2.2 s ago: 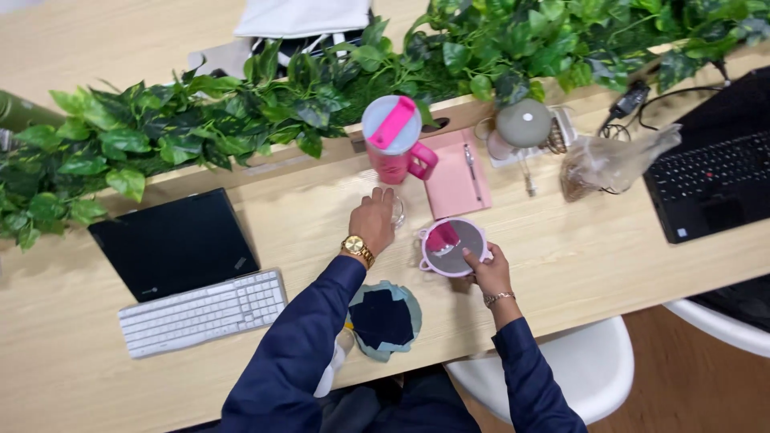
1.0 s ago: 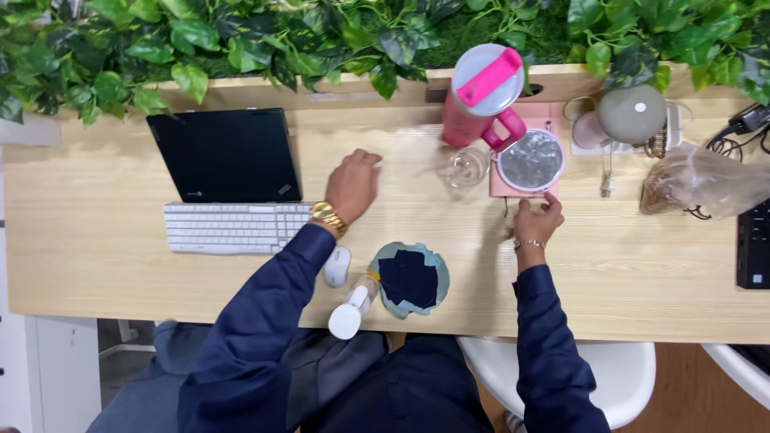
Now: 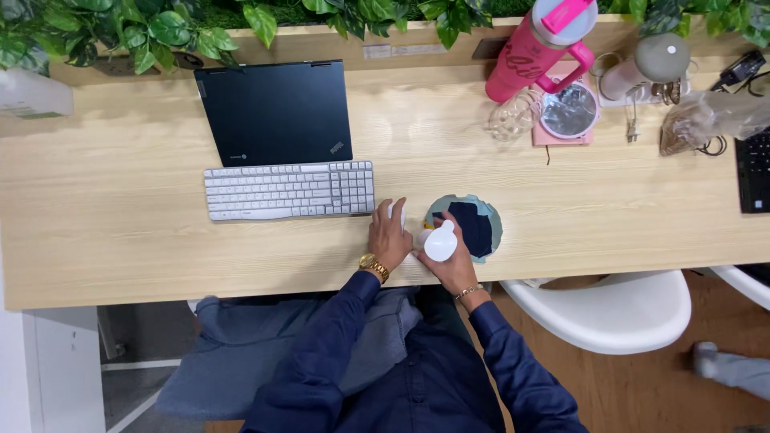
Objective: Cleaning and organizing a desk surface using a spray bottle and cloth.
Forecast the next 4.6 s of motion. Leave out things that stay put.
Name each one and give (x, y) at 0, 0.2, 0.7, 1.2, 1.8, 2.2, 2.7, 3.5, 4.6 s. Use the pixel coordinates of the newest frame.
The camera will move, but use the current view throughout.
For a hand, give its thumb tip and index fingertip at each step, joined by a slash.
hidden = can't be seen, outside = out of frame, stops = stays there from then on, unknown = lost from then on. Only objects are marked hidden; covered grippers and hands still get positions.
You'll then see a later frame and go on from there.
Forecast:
white keyboard: (289, 190) (289, 190) (289, 190) (289, 190) (293, 197) (299, 187) (293, 178) (137, 257) (44, 209)
white computer mouse: (396, 215) (395, 216) (389, 224) (359, 233) (329, 234) stops
left hand: (406, 233)/(398, 200) (405, 234)/(401, 201) (394, 246)/(391, 217) (354, 253)/(357, 224) (290, 245)/(273, 212) (233, 198)/(214, 173) (237, 193)/(213, 142) (139, 302)/(67, 248) (78, 240)/(18, 217)
right hand: (415, 256)/(445, 211) (419, 250)/(435, 224) (417, 244)/(429, 221) (434, 276)/(436, 268) (314, 246)/(316, 201) (289, 224)/(267, 164) (284, 214)/(254, 154) (156, 287)/(95, 253) (155, 244)/(140, 210)

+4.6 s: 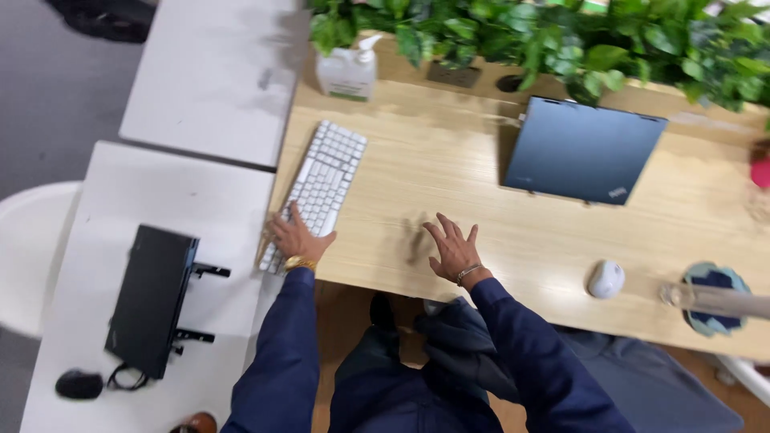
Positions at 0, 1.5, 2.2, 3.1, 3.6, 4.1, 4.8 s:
closed black ThinkPad laptop: (584, 152) (575, 154) (485, 183) (387, 219) (396, 212) stops
white computer mouse: (605, 279) (605, 279) (605, 279) (605, 279) (605, 279) (619, 263) (555, 253)
left hand: (336, 233)/(293, 199) (539, 148)/(524, 147) (444, 190)/(437, 191) (359, 239)/(341, 229) (522, 244)/(522, 217) (621, 278)/(607, 246) (546, 264)/(539, 248)
right hand: (433, 260)/(427, 223) (626, 167)/(616, 165) (535, 191)/(528, 189) (436, 226)/(440, 214) (554, 242)/(557, 228) (662, 298)/(658, 285) (606, 299)/(597, 287)

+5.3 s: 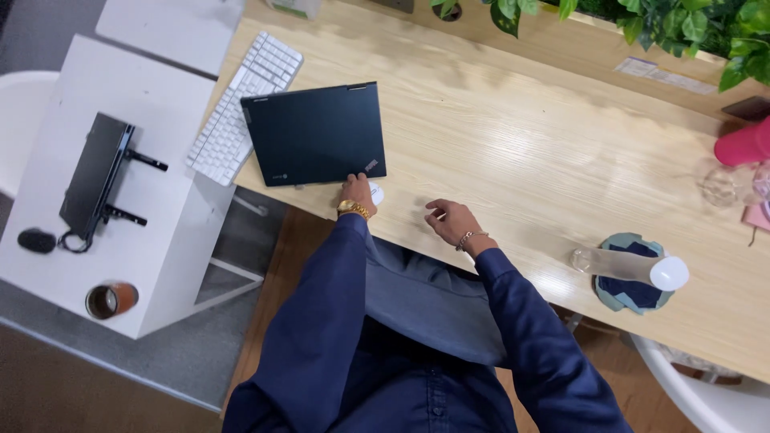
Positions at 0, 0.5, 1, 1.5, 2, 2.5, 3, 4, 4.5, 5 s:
clear spray bottle with white top: (632, 266) (632, 266) (667, 267) (600, 257) (539, 223) (534, 227) (543, 225) (535, 238) (532, 224) (531, 221)
left hand: (371, 206)/(361, 179) (412, 205)/(394, 169) (651, 297)/(665, 226) (610, 242)/(591, 219) (543, 220)/(528, 211) (541, 228)/(527, 211) (546, 226)/(537, 209) (540, 236)/(532, 217) (544, 217)/(528, 203) (537, 217)/(523, 212)
right hand: (427, 217)/(428, 208) (493, 238)/(496, 230) (606, 291)/(615, 278) (598, 291)/(622, 266) (594, 286)/(617, 262) (589, 286)/(611, 262) (588, 291)/(601, 267) (574, 287)/(591, 269) (576, 291)/(582, 274) (582, 292)/(579, 278)

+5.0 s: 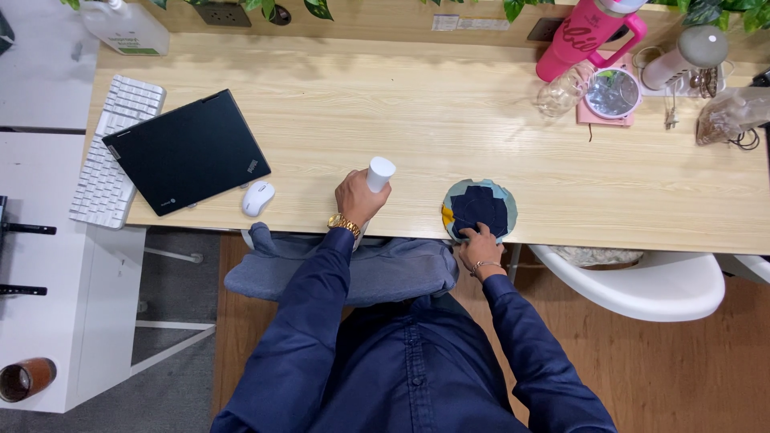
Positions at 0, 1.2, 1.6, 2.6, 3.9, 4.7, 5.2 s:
clear spray bottle with white top: (374, 186) (385, 180) (391, 143) (344, 175) (339, 195) (327, 187) (328, 197)
round navy and teal cloth: (479, 210) (444, 234) (458, 145) (399, 201) (412, 97) (410, 238) (454, 133)
left hand: (387, 183)/(375, 183) (396, 181)/(384, 168) (407, 141)/(392, 128) (369, 168)/(347, 151) (358, 184)/(339, 167) (349, 177)/(332, 169) (348, 186)/(327, 173)
right hand: (464, 244)/(460, 232) (448, 248)/(443, 225) (457, 148)/(458, 123) (402, 204)/(389, 183) (396, 95)/(393, 71) (416, 243)/(396, 224) (439, 139)/(435, 113)

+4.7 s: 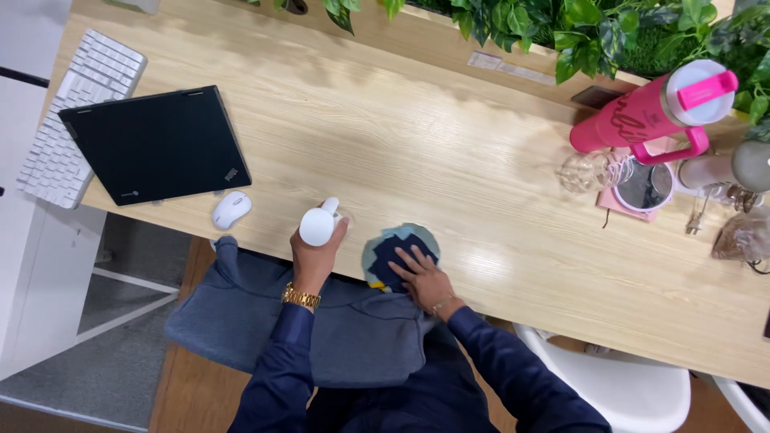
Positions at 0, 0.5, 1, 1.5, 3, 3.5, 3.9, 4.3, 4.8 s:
clear spray bottle with white top: (319, 226) (319, 237) (321, 246) (326, 243) (291, 235) (275, 230) (263, 236) (271, 231) (271, 231)
round navy and teal cloth: (401, 257) (468, 152) (448, 103) (424, 188) (353, 146) (378, 75) (312, 186) (368, 225) (400, 117)
left hand: (346, 221)/(329, 204) (343, 229)/(323, 208) (343, 236)/(322, 214) (350, 236)/(332, 218) (314, 227)/(291, 212) (296, 216)/(272, 202) (287, 221)/(264, 206) (295, 222)/(271, 207) (294, 222)/(272, 206)
right hand: (406, 284)/(389, 261) (455, 174)/(457, 144) (430, 126)/(435, 93) (423, 213)/(412, 189) (351, 168)/(340, 143) (363, 97)/(367, 66) (314, 211)/(300, 189) (381, 240)/(368, 222) (393, 126)/(399, 103)

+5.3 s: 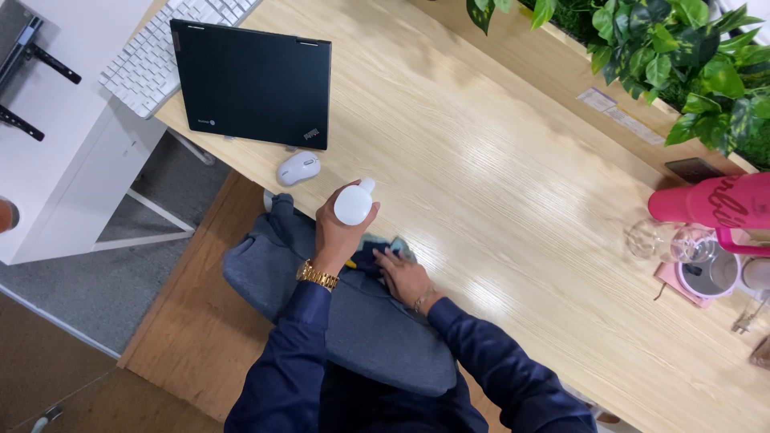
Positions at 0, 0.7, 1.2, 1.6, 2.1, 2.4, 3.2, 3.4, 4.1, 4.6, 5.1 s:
clear spray bottle with white top: (353, 204) (348, 204) (347, 204) (353, 208) (353, 209) (358, 208) (352, 208) (350, 208) (389, 214) (398, 228) (398, 233)
round navy and teal cloth: (380, 255) (473, 147) (388, 253) (507, 195) (419, 180) (421, 250) (467, 105) (418, 158) (499, 297) (460, 185) (499, 133)
left hand: (379, 205)/(360, 183) (373, 203)/(352, 180) (374, 202)/(353, 180) (381, 207)/(360, 182) (382, 206)/(363, 180) (385, 207)/(369, 180) (380, 202)/(362, 176) (379, 201)/(361, 176) (415, 228)/(402, 215) (423, 243)/(411, 216) (425, 246)/(419, 218)
right hand: (384, 269)/(377, 244) (458, 164)/(466, 150) (390, 277)/(374, 261) (498, 212)/(501, 186) (407, 202)/(406, 174) (417, 274)/(407, 249) (448, 124)/(457, 94) (405, 182)/(405, 153) (479, 314)/(486, 287) (441, 201)/(448, 173) (486, 149)/(489, 122)

